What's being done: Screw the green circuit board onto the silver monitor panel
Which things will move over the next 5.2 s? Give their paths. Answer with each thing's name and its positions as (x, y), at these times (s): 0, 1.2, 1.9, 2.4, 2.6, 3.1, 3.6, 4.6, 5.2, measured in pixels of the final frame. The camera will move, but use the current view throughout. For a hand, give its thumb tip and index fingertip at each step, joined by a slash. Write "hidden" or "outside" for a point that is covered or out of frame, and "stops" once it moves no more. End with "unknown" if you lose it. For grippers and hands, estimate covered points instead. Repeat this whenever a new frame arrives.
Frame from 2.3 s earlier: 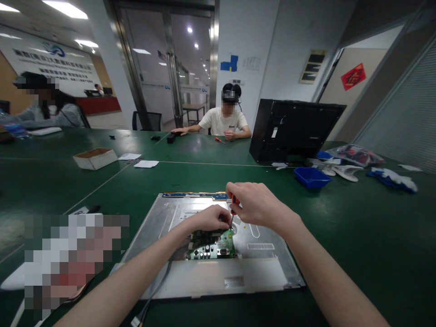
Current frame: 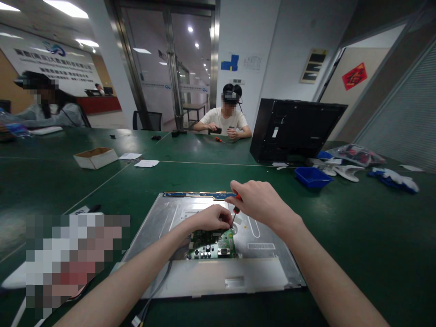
right hand: (229, 199)/(237, 194) (229, 203)/(236, 197) (234, 206)/(230, 199) (226, 199)/(239, 197) (229, 198)/(239, 198) (234, 203)/(230, 195) (232, 200)/(235, 195) (235, 208)/(231, 200) (234, 204)/(230, 194)

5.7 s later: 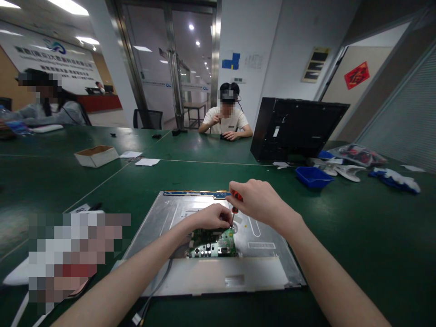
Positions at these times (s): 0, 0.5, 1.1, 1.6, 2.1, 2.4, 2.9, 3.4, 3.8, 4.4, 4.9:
right hand: (230, 196)/(237, 196) (227, 201)/(237, 195) (228, 201)/(239, 200) (235, 208)/(236, 201) (236, 203)/(236, 198) (229, 206)/(238, 201) (235, 205)/(236, 199) (236, 205)/(237, 199) (231, 202)/(240, 202) stops

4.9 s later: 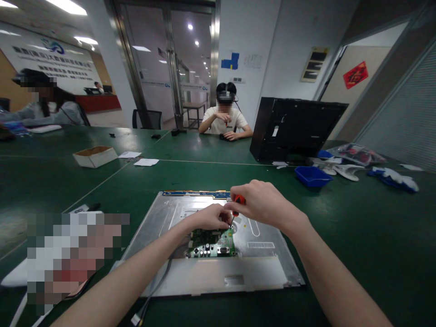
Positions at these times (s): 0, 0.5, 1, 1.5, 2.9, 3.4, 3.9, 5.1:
right hand: (228, 204)/(238, 205) (235, 205)/(235, 199) (234, 202)/(236, 197) (231, 203)/(237, 197) (232, 204)/(235, 199) (232, 201)/(231, 196) (228, 203)/(235, 197) (229, 199)/(236, 193)

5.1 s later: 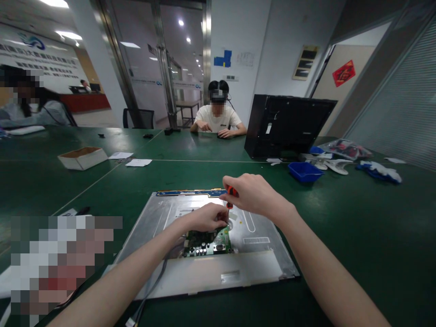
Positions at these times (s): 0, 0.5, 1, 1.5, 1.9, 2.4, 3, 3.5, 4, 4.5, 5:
right hand: (223, 197)/(229, 191) (223, 198)/(230, 192) (223, 198)/(230, 193) (225, 199)/(230, 192) (224, 199)/(230, 192) (226, 199)/(228, 192) (228, 199)/(228, 193) (229, 202)/(227, 195) (229, 196)/(230, 192) stops

